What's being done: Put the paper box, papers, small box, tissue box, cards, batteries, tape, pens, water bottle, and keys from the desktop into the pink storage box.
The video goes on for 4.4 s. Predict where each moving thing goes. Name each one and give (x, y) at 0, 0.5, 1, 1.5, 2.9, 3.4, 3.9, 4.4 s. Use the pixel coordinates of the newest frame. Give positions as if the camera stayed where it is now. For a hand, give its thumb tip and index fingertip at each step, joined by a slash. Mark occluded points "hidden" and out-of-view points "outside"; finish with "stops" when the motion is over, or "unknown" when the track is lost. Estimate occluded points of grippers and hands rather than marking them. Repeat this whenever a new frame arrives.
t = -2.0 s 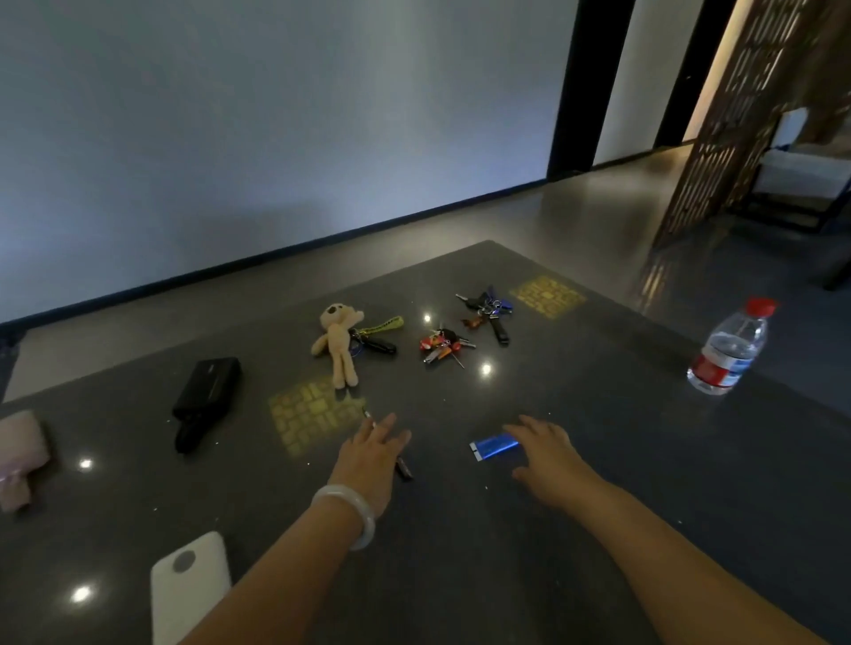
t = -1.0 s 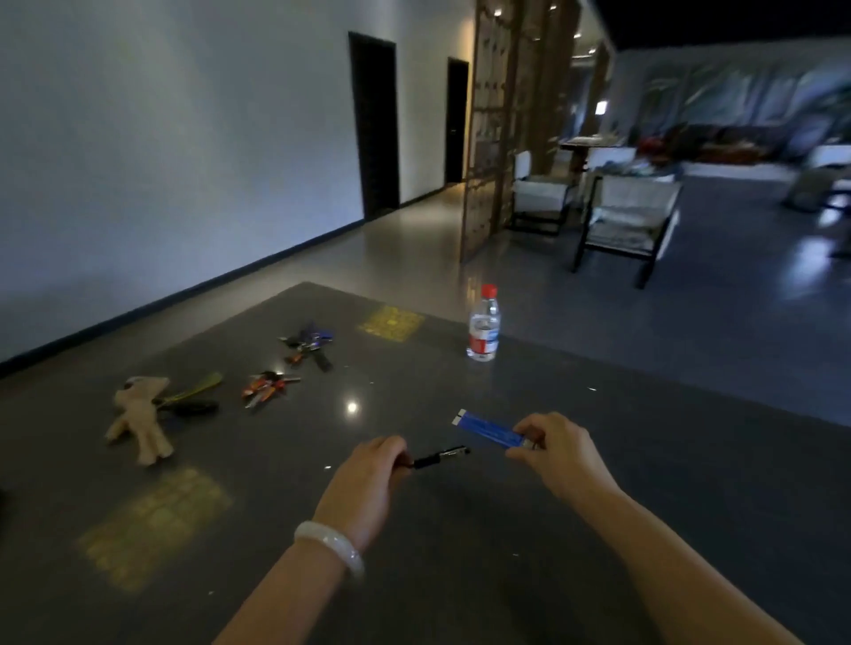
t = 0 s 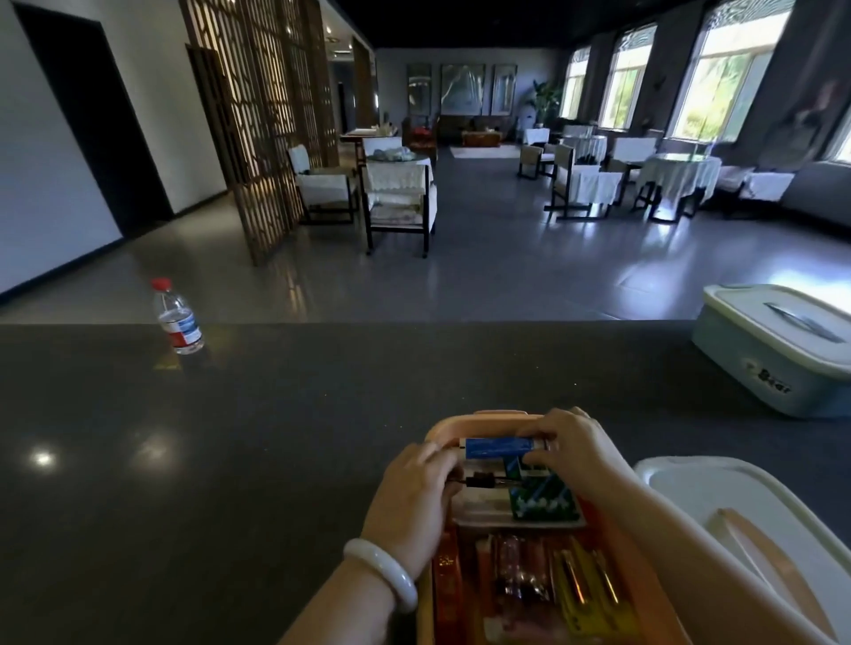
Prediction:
black pen: (479, 480) (481, 481) (482, 482) (499, 457) (508, 453) hidden hidden hidden
left hand: (466, 475)/(479, 473) (460, 478)/(473, 468) (463, 478)/(474, 469) (484, 461)/(492, 450) (472, 468)/(482, 442) (361, 495)/(366, 460) outside outside
right hand: (522, 453)/(513, 434) (519, 447)/(521, 430) (529, 440)/(528, 423) (521, 463)/(511, 449) (531, 450)/(529, 440) (406, 403)/(399, 398) (112, 475)/(106, 459) outside/(4, 458)

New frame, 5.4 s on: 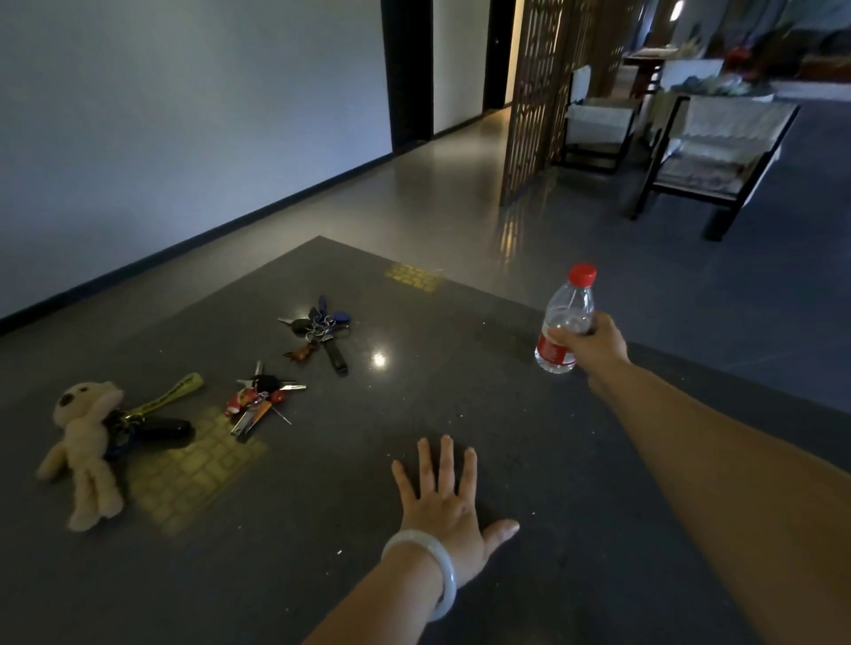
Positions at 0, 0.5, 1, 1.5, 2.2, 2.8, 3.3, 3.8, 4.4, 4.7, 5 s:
water bottle with red cap: (565, 321) (628, 537) hidden hidden hidden hidden hidden hidden hidden hidden hidden
left hand: (512, 520)/(470, 447) (532, 607)/(498, 517) unknown
right hand: (548, 332)/(572, 320) (605, 578)/(625, 512) outside unknown

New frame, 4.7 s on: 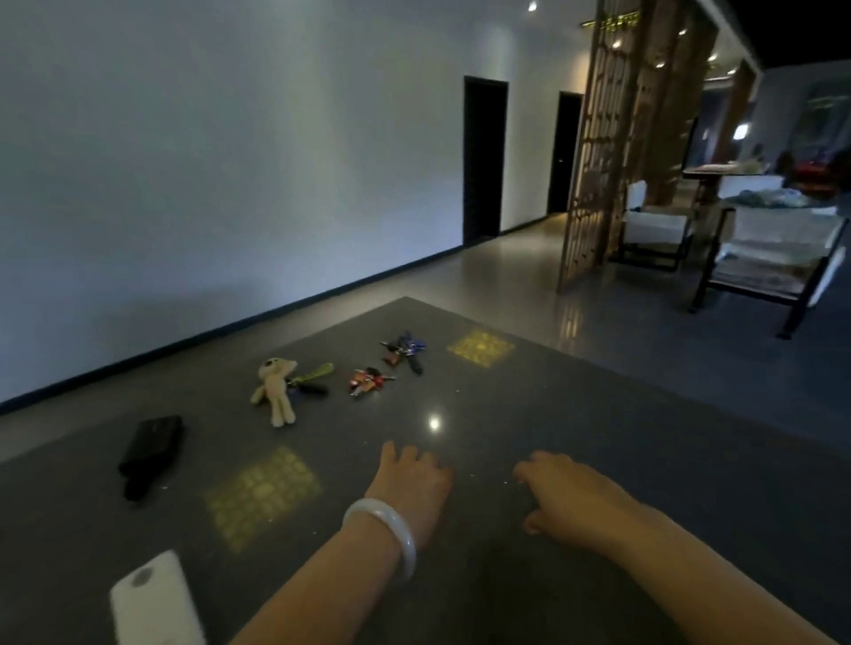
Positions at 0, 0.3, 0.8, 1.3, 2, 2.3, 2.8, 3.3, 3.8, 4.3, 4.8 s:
key bunch with red charm: (368, 380) (368, 380) (368, 380) (379, 384) (389, 422) (402, 444) (534, 482) outside hidden hidden hidden
key bunch with blue tags and black strap: (404, 350) (404, 350) (404, 350) (410, 366) (426, 412) (460, 449) (640, 506) outside hidden hidden hidden
left hand: (428, 501)/(436, 469) (373, 452)/(371, 415) (390, 395)/(378, 364) (398, 401)/(386, 376) (403, 439)/(399, 415) (400, 460)/(407, 432) (544, 488)/(544, 480) outside unknown
right hand: (522, 520)/(516, 478) (426, 433)/(434, 406) (415, 390)/(425, 365) (423, 398)/(423, 384) (427, 422)/(426, 399) (466, 469)/(465, 454) (638, 502)/(648, 494) outside unknown

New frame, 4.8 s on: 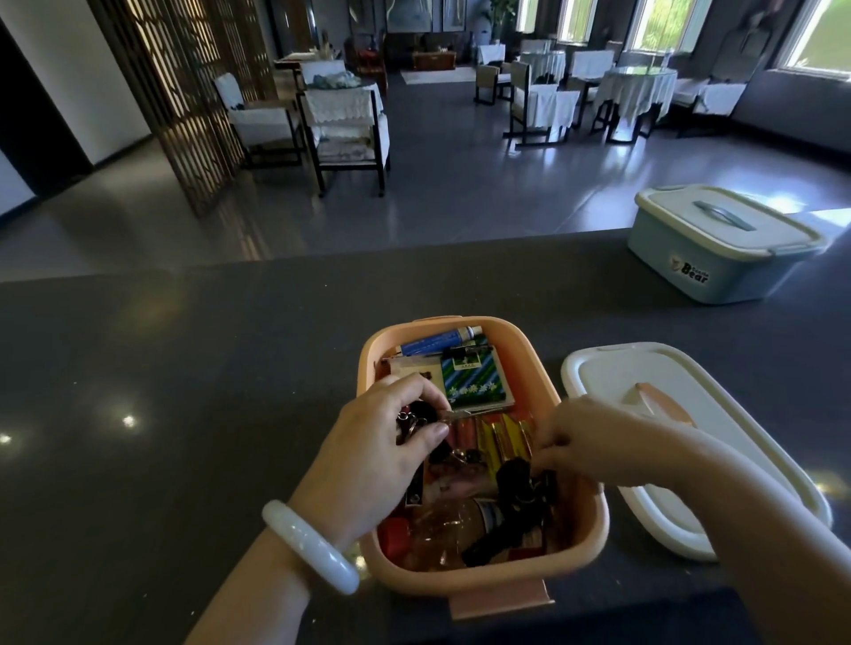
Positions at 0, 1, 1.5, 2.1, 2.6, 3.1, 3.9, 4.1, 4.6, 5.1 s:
key bunch with red charm: (419, 428) (455, 464) (444, 515) (459, 529) stops
key bunch with blue tags and black strap: (520, 503) (522, 524) stops
left hand: (451, 421)/(457, 412) (488, 479)/(494, 435) (436, 523)/(445, 470) (444, 523)/(449, 462) (438, 512)/(448, 481) (396, 481)/(404, 448) outside outside outside outside
right hand: (521, 460)/(546, 480) (485, 496)/(459, 437) (491, 485)/(487, 491) (476, 489)/(467, 484) (462, 495)/(458, 485) (436, 448)/(437, 446) outside outside outside outside

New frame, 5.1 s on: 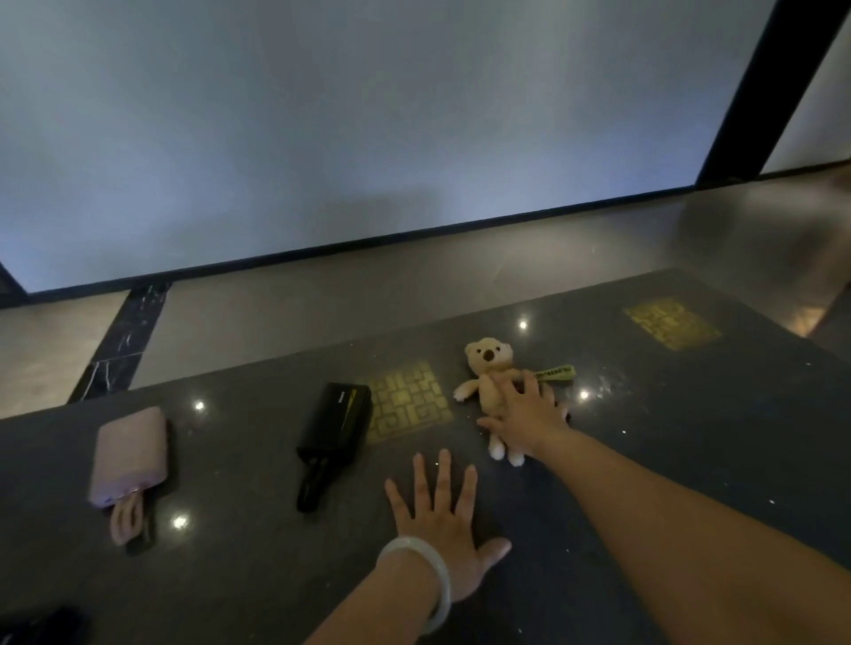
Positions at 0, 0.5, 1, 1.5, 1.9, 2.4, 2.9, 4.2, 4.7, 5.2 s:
teddy bear keychain: (496, 394) (625, 580) outside hidden hidden hidden hidden hidden hidden hidden
left hand: (506, 540)/(473, 465) (519, 554)/(489, 481) outside unknown
right hand: (479, 413)/(491, 366) (614, 602)/(604, 552) outside unknown

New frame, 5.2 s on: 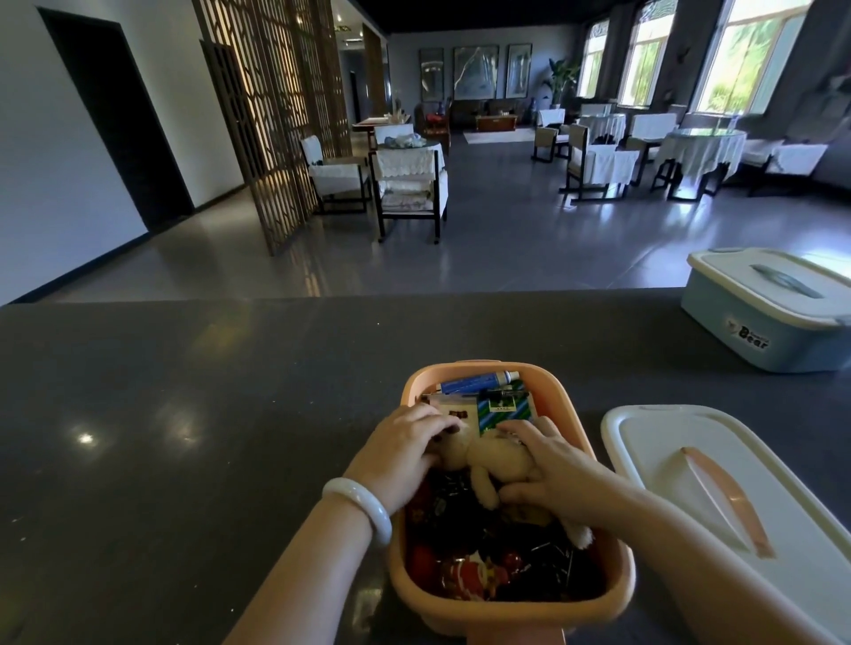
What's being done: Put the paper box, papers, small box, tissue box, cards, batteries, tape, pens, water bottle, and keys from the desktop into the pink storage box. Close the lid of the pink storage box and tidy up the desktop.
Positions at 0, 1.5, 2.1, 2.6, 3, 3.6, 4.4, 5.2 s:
teddy bear keychain: (500, 457) (485, 468) (505, 469) (505, 469) (505, 469) (505, 469) hidden hidden
white lid with pink handle: (727, 503) (727, 503) (727, 503) (727, 503) (727, 503) (766, 423) (496, 460) (497, 472)
left hand: (434, 445)/(465, 411) (471, 468)/(484, 414) (481, 460)/(485, 407) (759, 492)/(716, 427) (679, 513)/(610, 477) (700, 402)/(642, 362) (408, 460)/(384, 430) (403, 455)/(392, 451)
right hand: (494, 494)/(487, 422) (482, 500)/(487, 425) (517, 483)/(508, 413) (793, 486)/(776, 434) (804, 522)/(820, 488) (844, 430)/(829, 411) (593, 467)/(590, 438) (593, 485)/(575, 473)

